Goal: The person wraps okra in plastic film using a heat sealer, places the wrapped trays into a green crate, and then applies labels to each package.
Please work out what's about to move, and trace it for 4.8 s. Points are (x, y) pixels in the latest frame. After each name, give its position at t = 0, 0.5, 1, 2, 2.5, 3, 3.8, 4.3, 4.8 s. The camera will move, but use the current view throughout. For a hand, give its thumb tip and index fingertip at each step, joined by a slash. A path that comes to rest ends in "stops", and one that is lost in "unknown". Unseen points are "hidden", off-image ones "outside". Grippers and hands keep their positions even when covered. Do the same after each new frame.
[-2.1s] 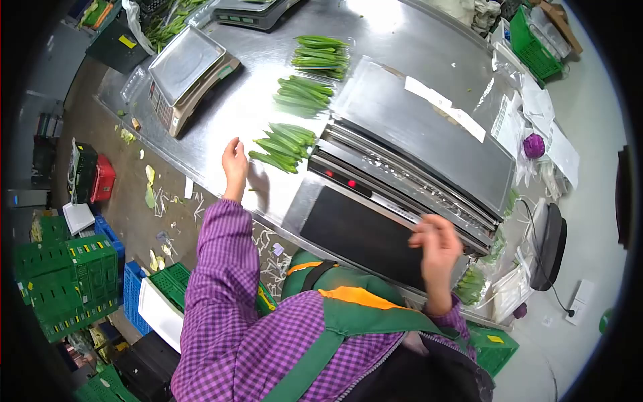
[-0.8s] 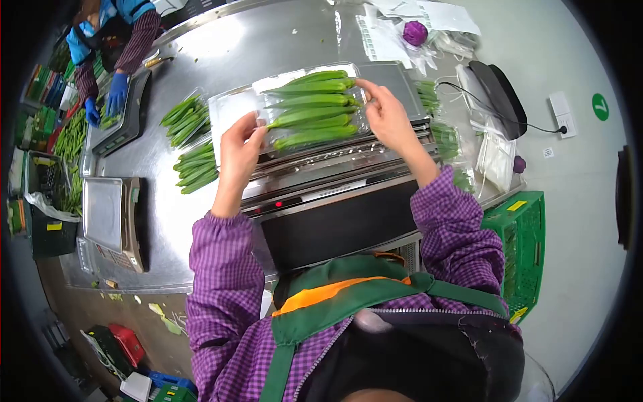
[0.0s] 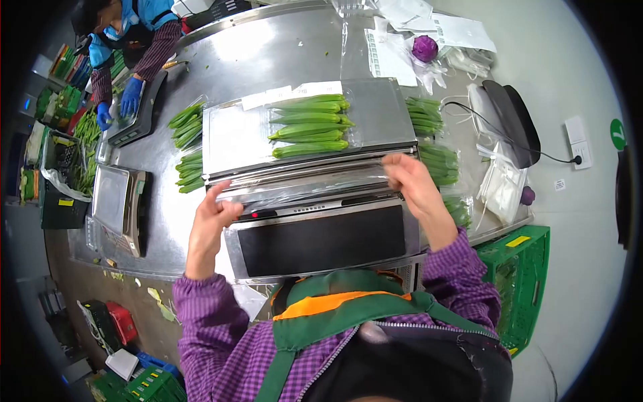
clear tray of okra: (309, 126) (309, 126) (319, 163) (337, 272) (353, 284) (376, 302) (503, 206) (499, 202) (499, 202)
clear plastic film: (311, 184) (293, 84) hidden hidden hidden hidden hidden hidden hidden
left hand: (241, 207)/(232, 184) (243, 76)/(250, 83) (258, 144)/(276, 153) (254, 271)/(262, 280) (336, 294)/(343, 298) (325, 303)/(340, 294) (407, 253)/(407, 246) (285, 224)/(286, 216) (165, 187)/(161, 186)
right hand: (387, 167)/(382, 164) (350, 54)/(341, 46) (362, 118)/(351, 144) (410, 242)/(408, 238) (373, 303)/(367, 289) (411, 266)/(382, 268) (521, 196)/(517, 196) (507, 165)/(507, 157) (196, 140)/(197, 138)

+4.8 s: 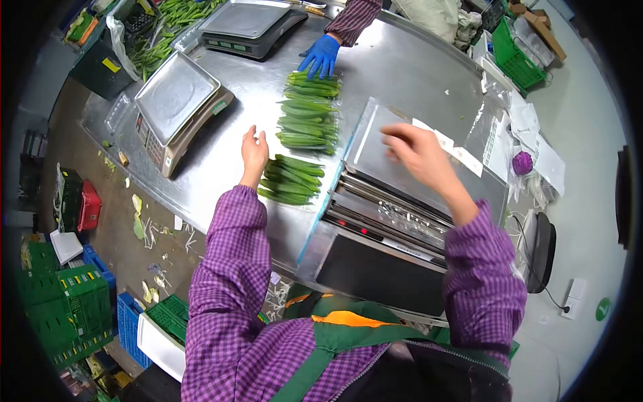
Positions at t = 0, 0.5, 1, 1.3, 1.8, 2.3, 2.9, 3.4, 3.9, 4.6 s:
clear tray of okra: (307, 123) (295, 121) (396, 129) (456, 186) (464, 192) (461, 193) (455, 193) (455, 193) (461, 192) (462, 193)
left hand: (260, 130)/(252, 125) (266, 131)/(265, 121) (348, 124)/(355, 83) (421, 172)/(432, 143) (444, 217)/(460, 159) (445, 208)/(454, 157) (448, 165)/(454, 160) (454, 164)/(458, 157) (443, 167)/(448, 156) (378, 209)/(368, 199)
right hand: (391, 139)/(385, 135) (333, 120)/(338, 112) (449, 139)/(452, 117) (487, 198)/(491, 180) (482, 183)/(482, 174) (497, 186)/(500, 179) (482, 202)/(485, 191) (483, 177)/(488, 167) (482, 191)/(486, 181) (478, 258)/(484, 262)

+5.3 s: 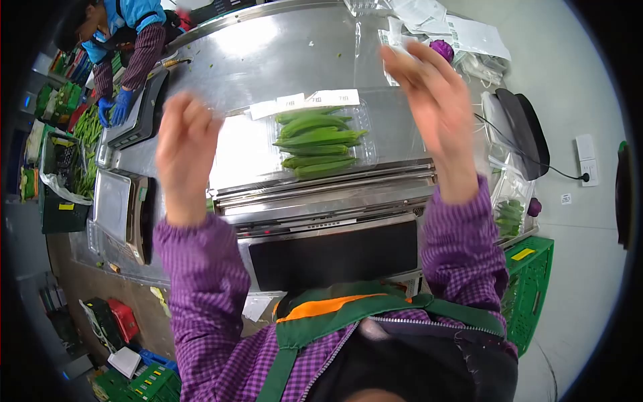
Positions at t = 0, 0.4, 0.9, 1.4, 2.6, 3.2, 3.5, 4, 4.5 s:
clear tray of okra: (320, 143) (318, 138) (341, 259) (345, 270) (374, 301) (499, 170) (490, 166) stops
clear tray of okra: (202, 217) (202, 217) (202, 217) (202, 217) (202, 217) (202, 217) (202, 217) (202, 217) (199, 246)
left hand: (167, 101)/(179, 104) (269, 113)/(279, 121) (294, 244)/(307, 253) (278, 264)/(288, 270) (329, 303)/(344, 296) (394, 281)/(394, 271) (339, 274)/(338, 264) (181, 221)/(180, 219) (176, 255)/(176, 252)
right hand: (426, 67)/(405, 42) (364, 106)/(363, 106) (390, 238)/(383, 246) (415, 242)/(410, 240) (442, 296)/(429, 278) (523, 167)/(519, 163) (516, 160)/(522, 153) (309, 248)/(298, 243) (217, 240)/(216, 227)

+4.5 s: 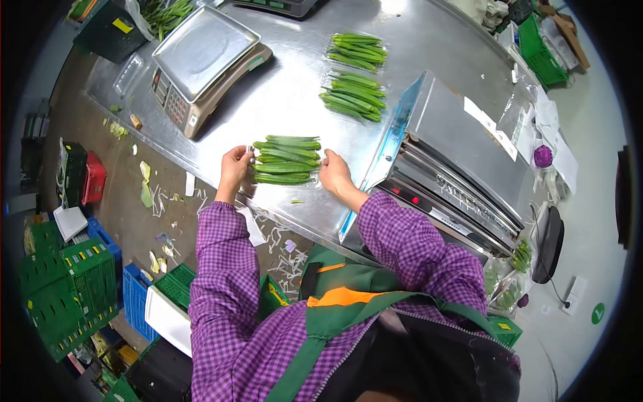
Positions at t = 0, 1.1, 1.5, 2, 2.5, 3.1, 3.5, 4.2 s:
clear tray of okra: (286, 161) (495, 169) (495, 169) (495, 169) (484, 204) (428, 263) (399, 279) (437, 306)
clear plastic film: hidden hidden (490, 220) (550, 171) hidden hidden hidden hidden
left hand: (251, 154)/(250, 150) (473, 162)/(470, 146) (454, 199)/(451, 172) (541, 105)/(547, 114) (494, 168)/(482, 181) (420, 247)/(407, 261) (373, 265)/(372, 270) (433, 309)/(430, 292)
right hand: (322, 169)/(325, 155) (519, 204)/(519, 198) (521, 234)/(518, 231) (580, 185)/(580, 169) (526, 210)/(511, 209) (476, 272)/(470, 271) (449, 294)/(445, 292) (495, 313)/(482, 297)

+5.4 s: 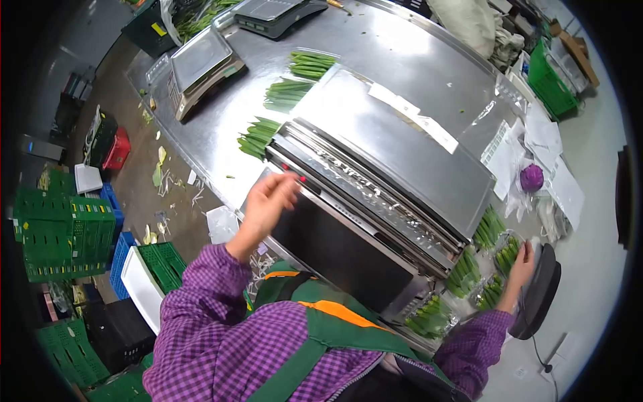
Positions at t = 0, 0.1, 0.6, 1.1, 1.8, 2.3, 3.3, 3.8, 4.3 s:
clear tray of okra: (258, 138) (258, 138) (261, 144) (219, 141) (407, 148) (408, 154) (410, 151) (347, 244) (333, 270)
left hand: (291, 183)/(296, 177) (255, 150)/(259, 145) (228, 137)/(231, 129) (187, 138)/(192, 127) (363, 129)/(370, 112) (315, 156)/(311, 143) (391, 102)/(391, 110) (319, 204)/(320, 217) (281, 210)/(282, 221)
right hand: (523, 247)/(528, 241) (509, 237)/(510, 228) (235, 174)/(243, 158) (241, 146)/(249, 134) (442, 176)/(449, 167) (426, 234)/(435, 241) (455, 158)/(450, 162) (391, 259)/(378, 264) (399, 296)/(395, 292)

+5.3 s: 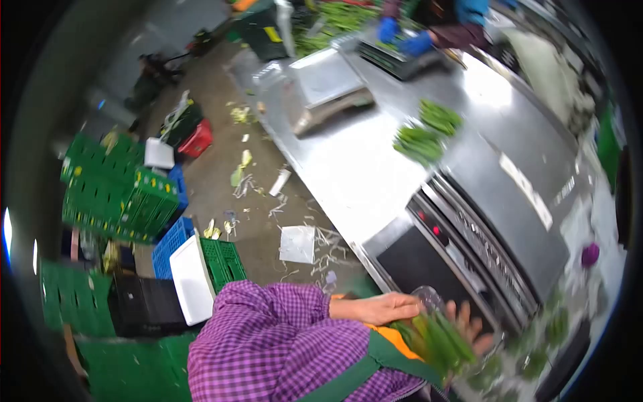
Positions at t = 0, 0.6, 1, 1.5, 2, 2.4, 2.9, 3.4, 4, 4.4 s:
clear tray of okra: (439, 342) (344, 212) (350, 210) stops
clear tray of okra: (418, 145) (418, 145) (418, 143) (363, 160) (421, 147) (527, 229) (532, 233) (532, 233) (517, 260) (451, 308)
clear plastic film: hidden hidden hidden hidden hidden hidden (496, 261) (570, 233) hidden hidden
left hand: (416, 314)/(423, 316) (333, 188)/(323, 191) (390, 137)/(389, 135) (336, 154)/(338, 151) (365, 142)/(370, 134) (500, 209)/(501, 199) (465, 222)/(464, 206) (531, 143)/(538, 156) (511, 211)/(501, 227) (447, 267)/(431, 279)
right hand: (493, 339)/(476, 327) (458, 236)/(437, 233) (418, 205)/(408, 207) (387, 181)/(398, 173) (453, 179)/(461, 168) (542, 257)/(545, 252) (520, 294)/(525, 297) (604, 270)/(607, 251) (542, 273)/(525, 279) (478, 323)/(463, 326)

